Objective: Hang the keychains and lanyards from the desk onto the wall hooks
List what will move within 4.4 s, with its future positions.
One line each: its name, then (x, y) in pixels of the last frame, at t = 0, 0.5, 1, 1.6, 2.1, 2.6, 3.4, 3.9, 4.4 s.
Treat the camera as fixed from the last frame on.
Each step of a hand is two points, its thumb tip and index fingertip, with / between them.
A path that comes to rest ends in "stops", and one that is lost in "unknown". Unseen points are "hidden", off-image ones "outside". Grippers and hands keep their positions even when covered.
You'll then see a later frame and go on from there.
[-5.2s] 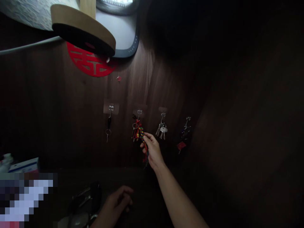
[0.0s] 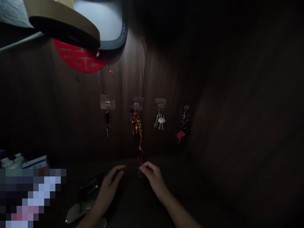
silver keys on red loop: (140, 167) (138, 131) (135, 126) stops
small black key set: hidden hidden hidden hidden hidden hidden hidden (102, 191) (109, 171)
bunch of black-headed keys on ring: (89, 189) (89, 189) (89, 189) (89, 189) (89, 189) (103, 186) (123, 183) (123, 182) (126, 180)
left hand: (123, 172)/(127, 167) (127, 191)/(135, 188) (127, 191)/(134, 188) (128, 192)/(135, 189) (128, 192)/(134, 190) (104, 174)/(108, 172) (109, 170)/(114, 164) (101, 187)/(100, 187) (108, 167)/(111, 170)
right hand: (140, 166)/(140, 173) (138, 128)/(138, 132) (133, 123)/(134, 128) (139, 154)/(138, 155) (143, 172)/(143, 175) (142, 175)/(141, 177) (141, 178)/(138, 178) (134, 186)/(128, 179) (139, 180)/(134, 176)

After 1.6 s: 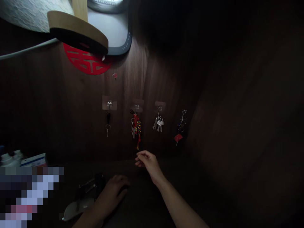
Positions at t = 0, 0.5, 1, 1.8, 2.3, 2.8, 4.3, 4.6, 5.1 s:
small black key set: hidden hidden hidden hidden (100, 190) (107, 170) (129, 177) (117, 170) (107, 131)
bunch of black-headed keys on ring: (87, 187) (87, 187) (101, 185) (122, 182) (121, 181) (124, 180) (130, 181) (121, 180) (120, 181)
left hand: (126, 191)/(132, 189) (126, 191)/(132, 190) (103, 173)/(106, 171) (108, 169)/(113, 164) (99, 185)/(98, 186) (108, 165)/(110, 169) (127, 182)/(129, 181) (116, 166)/(115, 167) (105, 127)/(103, 129)
right hand: (138, 154)/(137, 155) (141, 172)/(141, 175) (140, 175)/(139, 177) (139, 178)/(135, 178) (132, 186)/(126, 179) (137, 180)/(132, 176) (132, 180)/(131, 185) (132, 176)/(128, 183) (127, 181)/(126, 189)

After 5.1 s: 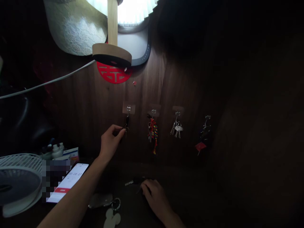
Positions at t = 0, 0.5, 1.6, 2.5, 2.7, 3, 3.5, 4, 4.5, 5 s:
small black key set: (126, 134) (127, 127) stops
bunch of black-headed keys on ring: (137, 182) (137, 182) (139, 180) (142, 183) (144, 184) (147, 184) (143, 183) (146, 186) (145, 195) (146, 188)
left hand: (125, 129)/(123, 131) (127, 122)/(125, 123) (130, 172)/(133, 166) (135, 187)/(144, 178) (137, 186)/(143, 178) (140, 183)/(142, 186) (142, 177)/(145, 181) (145, 182)/(148, 183) (149, 185)/(147, 194) (146, 182)/(148, 184)
right hand: (143, 184)/(142, 192) (142, 186)/(140, 193) (150, 186)/(144, 178) (143, 184)/(139, 181) (144, 184)/(141, 181) (148, 179)/(147, 178) (147, 178)/(145, 184) (149, 183)/(148, 187) (148, 188)/(148, 193) (151, 185)/(145, 183)

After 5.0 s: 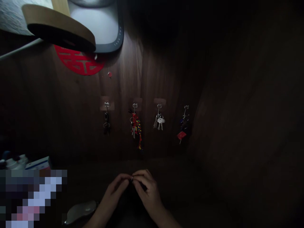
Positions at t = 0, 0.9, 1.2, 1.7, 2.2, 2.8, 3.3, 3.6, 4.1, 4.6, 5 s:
bunch of black-headed keys on ring: (131, 186) (116, 172) (107, 156) (102, 123) (105, 124) stops
gray fob keychain with Mickey charm: (81, 212) (81, 212) (81, 212) (81, 212) (81, 212) (81, 212) (81, 212) (81, 212) (87, 221) (91, 223) (110, 217)
left hand: (130, 181)/(132, 181) (115, 164)/(118, 167) (106, 148)/(109, 150) (102, 113)/(103, 115) (103, 115)/(105, 118) (101, 142)/(102, 144) (95, 173)/(96, 173) (87, 181)/(89, 181) (84, 213)/(93, 194) (96, 212)/(102, 207) (112, 204)/(115, 202)
right hand: (135, 182)/(129, 182) (134, 176)/(132, 174) (133, 179)/(130, 177) (131, 181)/(128, 182) (131, 182)/(127, 185) (130, 184)/(127, 187) (130, 185)/(127, 188) (131, 185)/(127, 188) (130, 185)/(127, 188) (130, 186)/(126, 189) (127, 192)/(122, 196)

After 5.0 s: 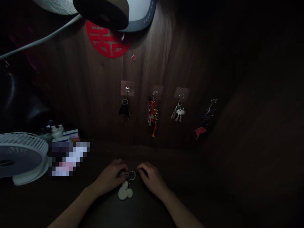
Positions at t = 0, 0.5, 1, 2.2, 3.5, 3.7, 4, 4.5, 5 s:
gray fob keychain with Mickey charm: (125, 184) (127, 178) (133, 172) (130, 175) (126, 115) stops
left hand: (127, 175)/(129, 175) (131, 167)/(132, 170) (131, 167)/(132, 167) (132, 163)/(133, 166) (127, 99)/(126, 104) (127, 100)/(125, 107) (124, 106)/(122, 112) (123, 153)/(119, 160) (125, 166)/(122, 178)
right hand: (140, 170)/(135, 172) (135, 169)/(131, 167) (139, 164)/(138, 165) (139, 164)/(138, 167) (137, 167)/(135, 170) (137, 167)/(135, 171) (137, 168)/(135, 171) (140, 168)/(138, 172) (143, 168)/(142, 172)

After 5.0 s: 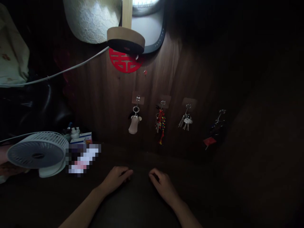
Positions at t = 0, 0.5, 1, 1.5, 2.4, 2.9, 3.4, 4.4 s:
bunch of black-headed keys on ring: (131, 116) (131, 116) (131, 116) (131, 116) (132, 118) (133, 119) (137, 111) (122, 145)
gray fob keychain with Mickey charm: (134, 122) (134, 122) (134, 122) (134, 122) (132, 123) (130, 122) (129, 116) (113, 156)
left hand: (133, 169)/(130, 181) (134, 173)/(129, 184) (133, 171)/(135, 176) (94, 151)/(101, 130) (134, 114)/(135, 115) (133, 113)/(133, 115) (136, 104)/(137, 107) (123, 150)/(125, 142)
right hand: (150, 174)/(149, 179) (150, 174)/(147, 178) (157, 170)/(154, 169) (175, 160)/(177, 136) (131, 117)/(130, 116) (144, 107)/(136, 98) (143, 106)/(137, 99) (148, 111)/(139, 99)

